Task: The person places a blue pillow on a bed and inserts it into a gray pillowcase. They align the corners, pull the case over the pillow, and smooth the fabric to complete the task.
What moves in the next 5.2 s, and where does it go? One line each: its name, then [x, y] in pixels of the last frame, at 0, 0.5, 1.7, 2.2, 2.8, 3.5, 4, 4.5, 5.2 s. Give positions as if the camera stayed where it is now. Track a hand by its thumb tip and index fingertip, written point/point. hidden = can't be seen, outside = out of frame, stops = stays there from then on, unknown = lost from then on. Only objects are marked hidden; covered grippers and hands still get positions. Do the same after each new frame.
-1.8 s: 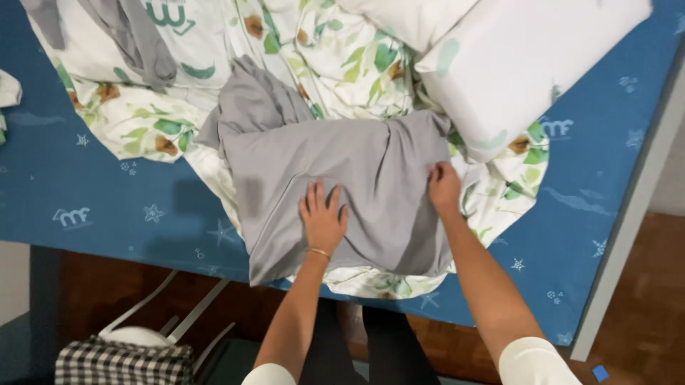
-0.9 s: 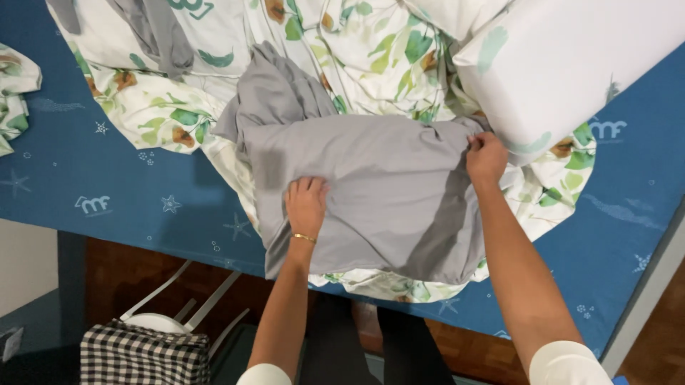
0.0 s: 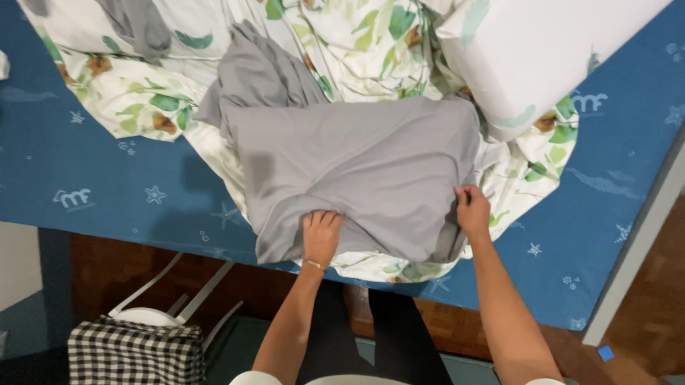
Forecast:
pillow in gray pillowcase: [355, 179] [353, 181] [355, 185] [362, 185] [354, 124] [334, 154] [323, 150] [359, 110] [362, 116]
left hand: [342, 221]/[344, 219] [349, 250]/[347, 249] [252, 149]/[242, 152] [253, 157]/[250, 154] [206, 56]/[193, 51] [240, 152]/[219, 150] [281, 181]/[279, 189] [306, 144]/[289, 136] [309, 222]/[308, 223]
right hand: [457, 188]/[459, 191] [461, 208]/[463, 210] [463, 130]/[467, 130] [484, 147]/[487, 147] [481, 104]/[497, 83] [428, 175]/[454, 187] [386, 174]/[410, 135] [391, 165]/[417, 154] [427, 198]/[431, 200]

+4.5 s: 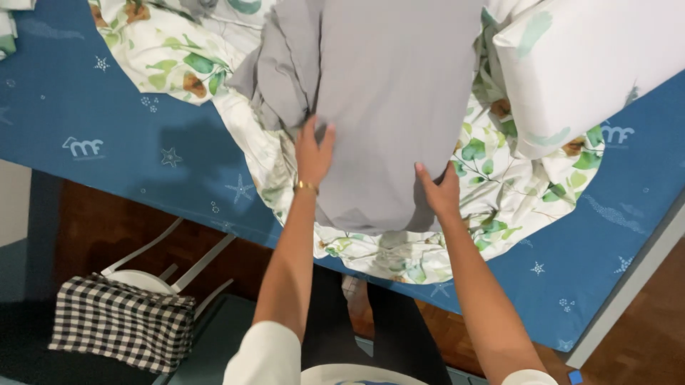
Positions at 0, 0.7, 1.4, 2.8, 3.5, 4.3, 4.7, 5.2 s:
pillow in gray pillowcase: [392, 105] [388, 113] [397, 109] [408, 100] [386, 113] [375, 112] [371, 115] [379, 113]
left hand: [334, 129]/[316, 118] [314, 210]/[313, 211] [333, 198]/[320, 201] [323, 188]/[313, 193] [344, 204]/[321, 195] [332, 203]/[313, 192] [329, 215]/[308, 205] [335, 113]/[314, 94]
right hand: [413, 165]/[437, 160] [438, 205]/[440, 207] [408, 193]/[439, 184] [450, 195]/[467, 168] [437, 196]/[455, 203] [463, 187]/[454, 184] [438, 171]/[459, 169] [404, 131]/[427, 108]

